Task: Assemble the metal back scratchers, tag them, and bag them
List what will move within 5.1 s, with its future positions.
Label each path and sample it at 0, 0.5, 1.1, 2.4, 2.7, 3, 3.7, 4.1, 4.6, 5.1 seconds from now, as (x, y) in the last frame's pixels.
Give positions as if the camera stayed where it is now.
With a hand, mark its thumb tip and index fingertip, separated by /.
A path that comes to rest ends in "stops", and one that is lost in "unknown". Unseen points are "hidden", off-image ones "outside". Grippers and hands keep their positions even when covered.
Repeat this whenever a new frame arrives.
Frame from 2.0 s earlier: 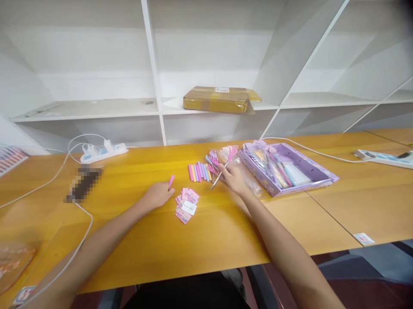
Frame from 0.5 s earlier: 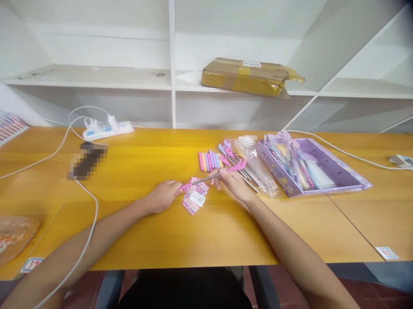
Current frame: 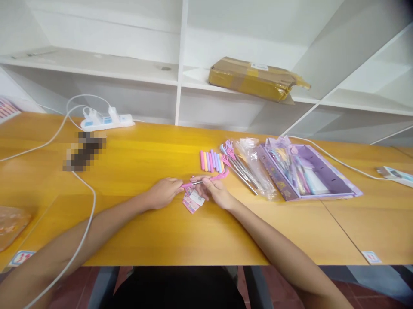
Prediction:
pink handle grip: (186, 185) (186, 186) (186, 190) hidden (143, 206) (171, 219) (178, 221) (154, 212) (117, 197) (127, 204)
telescopic metal back scratcher with pink claw: (205, 180) (201, 183) (200, 187) (215, 202) (229, 207) (234, 210) (193, 222) (189, 221) (222, 204) (226, 207)
left hand: (184, 188)/(179, 193) (184, 190)/(184, 191) (189, 191)/(186, 197) unknown
right hand: (202, 178)/(191, 182) (192, 183)/(182, 188) (213, 186)/(211, 174) (314, 214)/(300, 200) (319, 212)/(315, 213) (303, 209)/(297, 207) (212, 220)/(214, 224) (212, 223)/(208, 220) (321, 212)/(308, 206) (320, 218)/(318, 218)

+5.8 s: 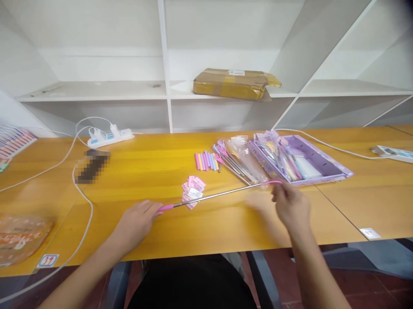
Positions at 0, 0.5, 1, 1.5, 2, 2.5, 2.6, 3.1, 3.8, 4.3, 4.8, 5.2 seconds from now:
pink handle grip: (165, 208) (183, 215) (176, 219) (130, 207) (136, 206) (184, 207) (185, 205) (192, 188) (183, 191) (182, 184) stops
telescopic metal back scratcher with pink claw: (219, 194) (199, 213) (186, 217) (208, 200) (218, 199) (209, 198) (206, 196) (206, 181) (194, 186) (188, 176) stops
left hand: (162, 212)/(164, 211) (178, 218)/(175, 223) (179, 219)/(178, 220) (127, 208)/(127, 209) (137, 211)/(136, 209) (179, 211)/(186, 210) (186, 206)/(191, 207) (193, 190)/(196, 194) (184, 192)/(185, 197) (180, 187)/(182, 186) stops
right hand: (275, 188)/(270, 193) (224, 213)/(219, 207) (206, 218)/(205, 219) (294, 199)/(288, 196) (302, 198)/(299, 196) (237, 194)/(241, 183) (222, 192)/(221, 182) (212, 176)/(210, 175) (216, 180)/(215, 182) (242, 160)/(250, 160) (242, 159)/(250, 158) (251, 153)/(253, 155)

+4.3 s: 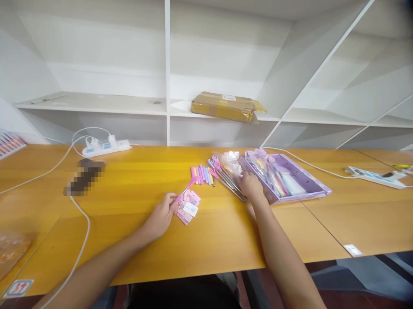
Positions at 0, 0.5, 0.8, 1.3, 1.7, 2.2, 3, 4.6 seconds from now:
pink handle grip: (178, 198) (176, 198) (176, 199) (174, 211) (178, 212) (218, 201) hidden (212, 214)
telescopic metal back scratcher with pink claw: (185, 190) (183, 189) (183, 191) (183, 194) (188, 195) (211, 182) (201, 197) (212, 193)
clear plastic sleeve bag: (237, 170) (235, 170) (236, 170) (181, 180) (176, 194) (147, 181) (148, 181) (155, 185)
left hand: (177, 201)/(178, 200) (176, 201)/(177, 199) (175, 201)/(176, 198) (186, 212)/(186, 207) (189, 218)/(186, 223) (165, 189)/(165, 193) (164, 188)/(163, 193) (169, 191)/(168, 194)
right hand: (236, 176)/(243, 176) (236, 175)/(243, 174) (244, 169)/(246, 171) (195, 201)/(197, 196) (189, 201)/(185, 196) (212, 181)/(207, 180) (197, 198)/(193, 198) (201, 194)/(194, 188)

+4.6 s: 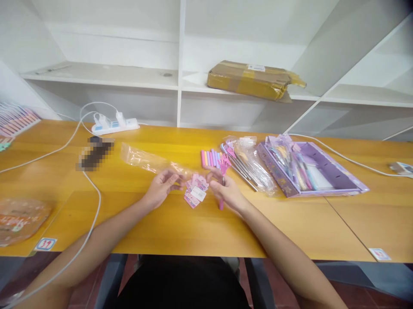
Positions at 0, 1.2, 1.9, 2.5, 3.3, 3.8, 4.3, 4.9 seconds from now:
pink handle grip: (221, 201) hidden hidden (200, 180) (192, 186) (178, 183) (179, 183) (188, 185)
telescopic metal back scratcher with pink claw: (223, 179) (206, 185) (202, 186) (186, 175) (172, 178) (164, 173) (169, 172) (181, 169)
clear plastic sleeve bag: (161, 167) (166, 179) (165, 181) (164, 169) (160, 173) (166, 174) (171, 174) (181, 170)
left hand: (176, 173)/(176, 176) (182, 181)/(181, 175) (185, 186)/(184, 181) (173, 170)/(174, 171) (182, 180)/(185, 182) (189, 189)/(192, 192) (188, 187)/(190, 189) (192, 195)/(196, 191)
right hand: (210, 179)/(204, 172) (205, 185)/(200, 180) (201, 188)/(195, 180) (205, 185)/(202, 186) (201, 190)/(203, 186) (194, 207)/(193, 186) (200, 201)/(195, 200) (195, 197)/(195, 194)

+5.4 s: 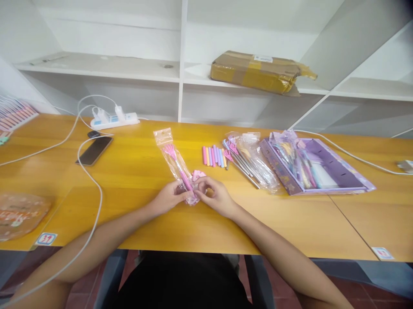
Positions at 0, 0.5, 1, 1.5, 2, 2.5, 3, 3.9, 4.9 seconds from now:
pink handle grip: (188, 185) (188, 186) (191, 187) (198, 219) (181, 255) (179, 257) stops
telescopic metal back scratcher with pink claw: (179, 167) (178, 169) (182, 168) (199, 195) (184, 223) (183, 225) stops
clear plastic sleeve bag: (178, 167) (176, 167) (181, 167) (198, 196) (184, 226) (182, 229) (183, 234) stops
small pink tag card: hidden hidden hidden hidden (201, 176) (204, 174) (196, 181) (197, 180) (193, 182)
left hand: (194, 196)/(194, 189) (195, 196)/(194, 190) (195, 194)/(194, 194) (194, 201)/(192, 206) (186, 181)/(187, 174) (187, 187)/(190, 181) (188, 183)/(191, 180) (190, 187)/(192, 180) (189, 186)/(191, 172)
right hand: (196, 192)/(195, 185) (196, 191)/(196, 183) (197, 190)/(201, 195) (196, 194)/(199, 199) (205, 179)/(208, 175) (207, 175)/(212, 178) (199, 188)/(199, 189) (202, 183)/(202, 180) (203, 182)/(197, 180)

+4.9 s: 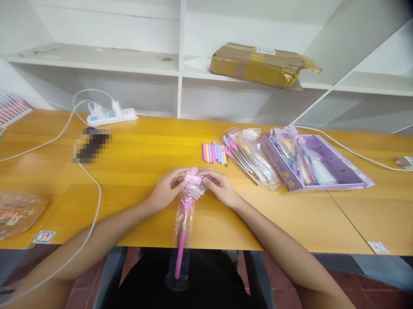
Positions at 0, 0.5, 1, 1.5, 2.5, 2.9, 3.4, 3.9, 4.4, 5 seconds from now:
pink handle grip: (179, 256) (179, 257) (179, 257) (178, 260) (178, 259) (178, 261) (210, 209) hidden hidden hidden
telescopic metal back scratcher with pink claw: (185, 224) (184, 224) (184, 225) (183, 227) (184, 226) (185, 229) (195, 191) (295, 129) hidden hidden
clear plastic sleeve bag: (183, 230) (182, 231) (183, 231) (182, 234) (183, 233) (184, 233) (192, 189) (295, 126) (302, 146) hidden
small pink tag card: (193, 179) (191, 181) (191, 181) (190, 185) (192, 185) (194, 185) (166, 160) (291, 89) (299, 137) hidden
left hand: (188, 183)/(191, 169) (189, 185)/(196, 176) (188, 187)/(196, 175) (187, 188)/(194, 184) (190, 186)/(190, 187) (192, 189)/(194, 187) (181, 171)/(179, 171) (189, 180)/(187, 179) (186, 177)/(184, 180) (191, 178)/(190, 179)
right hand: (203, 179)/(197, 177) (203, 181)/(195, 175) (202, 183)/(194, 176) (200, 183)/(193, 178) (198, 188)/(198, 185) (196, 192)/(193, 180) (198, 199)/(197, 194) (293, 138)/(295, 129) (300, 144)/(298, 142) (234, 160)/(239, 157)

